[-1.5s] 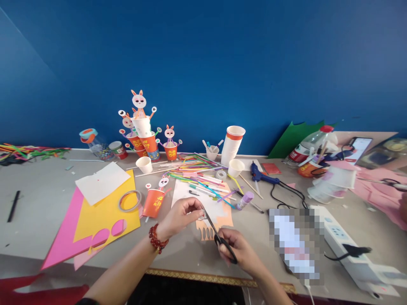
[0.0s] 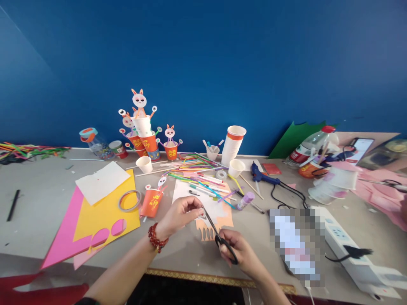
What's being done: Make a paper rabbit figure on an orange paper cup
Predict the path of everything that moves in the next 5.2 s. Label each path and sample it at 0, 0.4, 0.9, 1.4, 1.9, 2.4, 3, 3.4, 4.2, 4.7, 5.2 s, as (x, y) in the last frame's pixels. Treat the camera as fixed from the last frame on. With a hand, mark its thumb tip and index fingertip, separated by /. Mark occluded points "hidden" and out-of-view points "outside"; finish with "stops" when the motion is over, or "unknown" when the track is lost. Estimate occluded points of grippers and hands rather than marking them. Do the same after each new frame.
black-handled scissors: (218, 234) (217, 234) (216, 234) (216, 234) (219, 231) (215, 221) (216, 227) (222, 218) stops
small white paper paw cutout: (202, 214) (202, 214) (201, 214) (200, 214) (198, 210) (194, 211) (195, 210) (195, 211) (197, 209) (199, 209) (203, 212)
glue stick: (244, 202) (244, 202) (244, 202) (244, 202) (244, 202) (244, 202) (244, 202) (239, 206) (231, 211) (226, 221) (217, 228)
purple glue stick cap: (249, 197) (249, 197) (249, 197) (249, 197) (249, 197) (249, 197) (249, 197) (241, 199) (225, 204) (203, 213) (203, 213)
left hand: (204, 211)/(202, 212) (205, 211)/(202, 212) (205, 212)/(202, 213) (205, 210)/(201, 211) (201, 208)/(198, 210) (196, 205)/(195, 209) (197, 206)/(198, 201) (199, 208)/(196, 209) (199, 207)/(199, 207) (199, 207)/(199, 206) (198, 217)/(206, 209)
right hand: (218, 245)/(226, 249) (217, 245)/(225, 250) (217, 245)/(225, 249) (216, 245)/(224, 250) (216, 236)/(227, 243) (223, 229)/(224, 224) (227, 225)/(229, 223) unknown

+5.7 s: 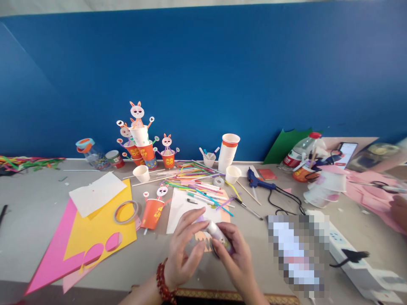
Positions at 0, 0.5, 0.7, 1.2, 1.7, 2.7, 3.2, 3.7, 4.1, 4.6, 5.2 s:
small white paper paw cutout: (207, 224) (207, 227) (207, 226) (206, 227) (205, 227) (206, 226) (206, 225) (205, 225) (205, 227) (204, 226) (194, 224)
glue stick: (220, 237) (220, 240) (220, 239) (218, 239) (218, 239) (219, 239) (218, 237) (218, 238) (219, 238) (218, 238) (223, 226)
left hand: (200, 242)/(208, 226) (200, 251)/(208, 228) (201, 250)/(209, 227) (197, 252)/(207, 226) (194, 254)/(206, 228) (194, 249)/(206, 226) (196, 249)/(206, 226) (194, 234)/(204, 223) (194, 240)/(206, 229) (197, 234)/(206, 227) (194, 224)/(200, 228)
right hand: (216, 238)/(215, 228) (215, 241)/(215, 229) (214, 242)/(215, 231) (214, 242)/(215, 232) (214, 242)/(214, 233) (216, 240)/(215, 232) (215, 239)/(215, 231) (215, 240)/(215, 231) (215, 240)/(214, 231) (213, 239)/(214, 231) (219, 228)/(221, 219)

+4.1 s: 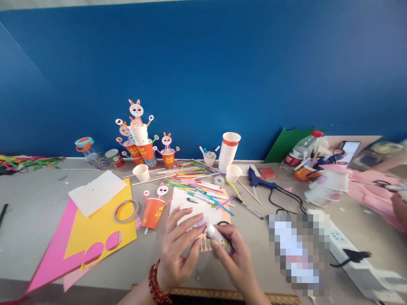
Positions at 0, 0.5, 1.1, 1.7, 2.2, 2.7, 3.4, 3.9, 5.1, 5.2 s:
small white paper paw cutout: (205, 227) (205, 226) (194, 224) (191, 223) (185, 220) (185, 219) (189, 220) (190, 221) (196, 236) (196, 235)
glue stick: (219, 238) (218, 238) (224, 225) (244, 213) stops
purple glue stick cap: (200, 222) (200, 222) (200, 222) (200, 222) (200, 220) (257, 201) (251, 207) stops
left hand: (194, 239)/(206, 228) (197, 234)/(206, 227) (194, 224)/(200, 227) (192, 222)/(194, 224) (186, 220)/(188, 223) (185, 221)/(187, 223) (189, 221)/(191, 223) (191, 221)/(192, 223) (196, 230)/(199, 237) (191, 225)/(193, 231)
right hand: (215, 239)/(214, 231) (213, 238)/(214, 230) (220, 228)/(221, 219) (240, 215)/(244, 210) (204, 224)/(208, 215) (253, 207)/(255, 199) (249, 211)/(250, 204) (247, 212)/(251, 202) (203, 233)/(204, 237) (204, 233)/(204, 236)

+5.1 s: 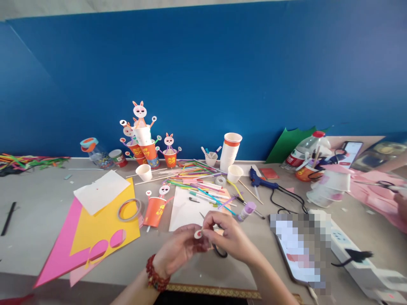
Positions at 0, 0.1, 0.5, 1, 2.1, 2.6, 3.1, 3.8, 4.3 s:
small white paper paw cutout: (198, 234) (198, 233) (196, 231) (192, 225) (197, 217) (188, 225) (205, 208) stops
orange paper cup with rabbit figure: (155, 212) (155, 212) (155, 212) (155, 212) (155, 212) (166, 219) (178, 230) stops
left hand: (198, 228)/(201, 235) (193, 224)/(196, 229) (193, 230)/(192, 234) (188, 223)/(187, 228) (157, 208)/(140, 196) (174, 222)/(152, 204) (188, 234)/(164, 216) stops
right hand: (205, 231)/(207, 235) (206, 231)/(206, 235) (202, 232)/(203, 234) (197, 225)/(199, 230) (200, 219)/(203, 225) (190, 227)/(192, 230) (209, 211)/(212, 215) stops

